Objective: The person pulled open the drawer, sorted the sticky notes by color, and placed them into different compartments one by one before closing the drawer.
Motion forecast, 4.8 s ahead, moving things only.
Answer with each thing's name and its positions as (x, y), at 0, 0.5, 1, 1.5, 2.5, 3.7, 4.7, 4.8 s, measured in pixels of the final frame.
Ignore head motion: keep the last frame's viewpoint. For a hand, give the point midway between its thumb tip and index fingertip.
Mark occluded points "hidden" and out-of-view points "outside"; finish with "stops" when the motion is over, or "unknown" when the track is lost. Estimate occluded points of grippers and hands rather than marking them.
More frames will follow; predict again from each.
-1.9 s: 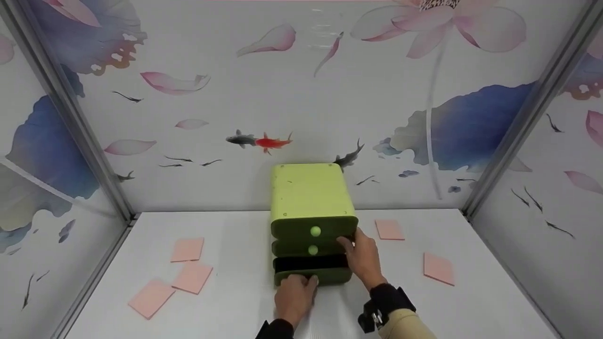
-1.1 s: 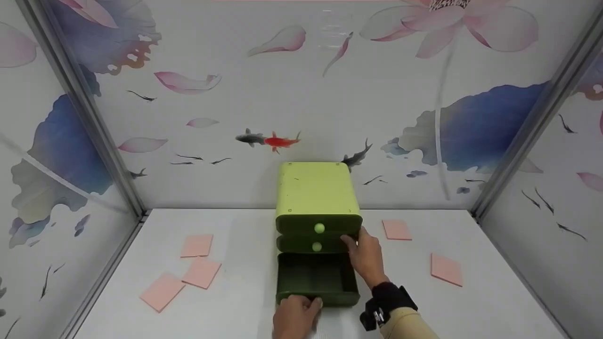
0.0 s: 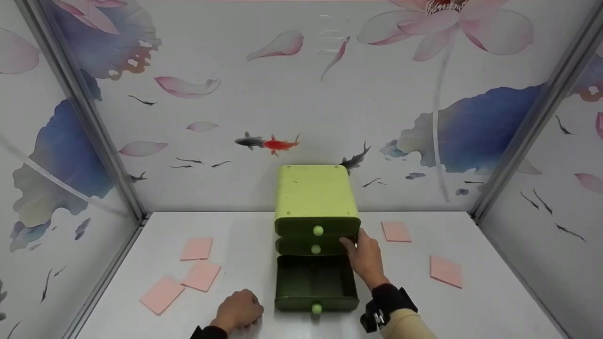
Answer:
pink sticky note pad: (201, 276) (201, 274) (208, 280) (213, 287) (229, 275) (281, 269) (298, 285) (299, 285)
left hand: (264, 310) (221, 276) (219, 280) (217, 278) (233, 261) (289, 258) (307, 277) (307, 277)

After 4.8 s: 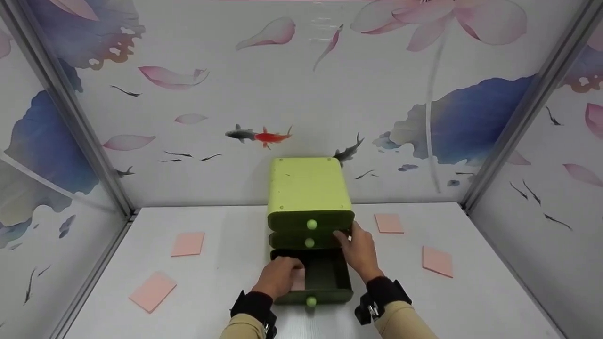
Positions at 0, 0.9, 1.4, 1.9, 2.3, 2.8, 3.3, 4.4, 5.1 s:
pink sticky note pad: (153, 292) (153, 292) (153, 292) (153, 292) (153, 292) (157, 291) (165, 295) (184, 280) (215, 256)
left hand: (300, 270) (302, 270) (293, 264) (243, 261) (191, 270) (167, 289) (170, 290) (190, 266) (225, 244)

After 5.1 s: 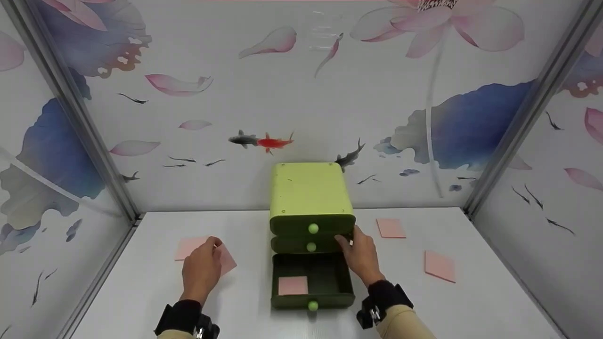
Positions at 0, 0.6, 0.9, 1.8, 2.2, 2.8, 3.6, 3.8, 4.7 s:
pink sticky note pad: (218, 260) (250, 259) (270, 264) (295, 278) (295, 281) (294, 283) stops
left hand: (228, 248) (261, 247) (281, 253) (306, 270) (304, 271) (304, 275) (275, 267) (256, 268) (216, 265)

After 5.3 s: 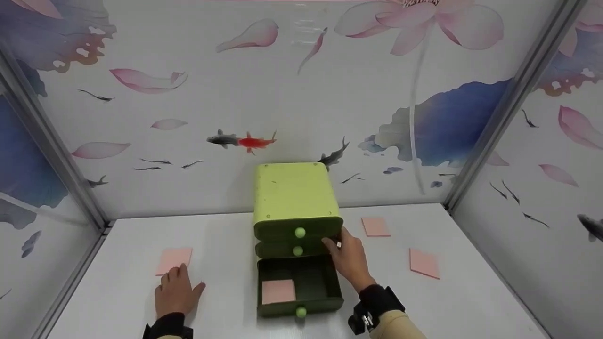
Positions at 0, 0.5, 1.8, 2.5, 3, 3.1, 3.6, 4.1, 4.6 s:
pink sticky note pad: (174, 262) (188, 271) (205, 296) (209, 297) (213, 289) (215, 287) (230, 279) (264, 275) (299, 276)
left hand: (198, 275) (203, 279) (213, 288) (213, 280) (219, 270) (221, 267) (237, 259) (272, 263) (304, 268)

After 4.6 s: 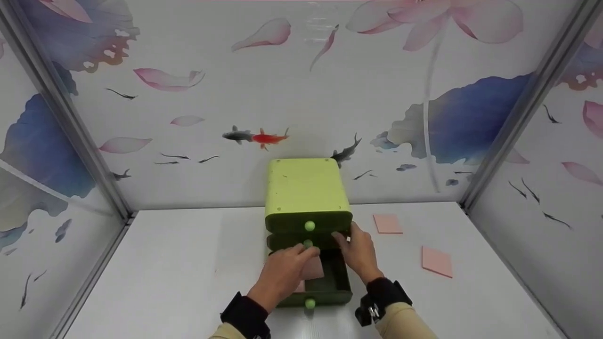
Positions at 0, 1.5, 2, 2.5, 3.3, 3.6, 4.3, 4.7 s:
pink sticky note pad: (308, 267) (323, 281) stops
left hand: (313, 261) (330, 273) (331, 272) (316, 259) (268, 232) (274, 223) stops
right hand: (340, 229) (340, 229) (341, 229) (341, 229) (340, 229) (339, 229) (340, 230) (361, 237)

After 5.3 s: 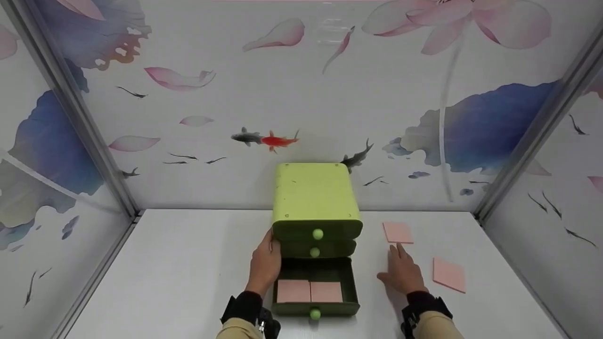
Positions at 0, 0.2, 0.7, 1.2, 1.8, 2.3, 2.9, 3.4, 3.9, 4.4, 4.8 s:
pink sticky note pad: (398, 233) (398, 233) (397, 232) (396, 235) (396, 251) (395, 265) (394, 273) (395, 284) (389, 283) (380, 278) (364, 278)
right hand: (390, 261) (390, 256) (390, 250) (389, 253) (387, 262) (387, 266) (394, 271) (396, 275) (391, 268) (380, 263) (363, 262)

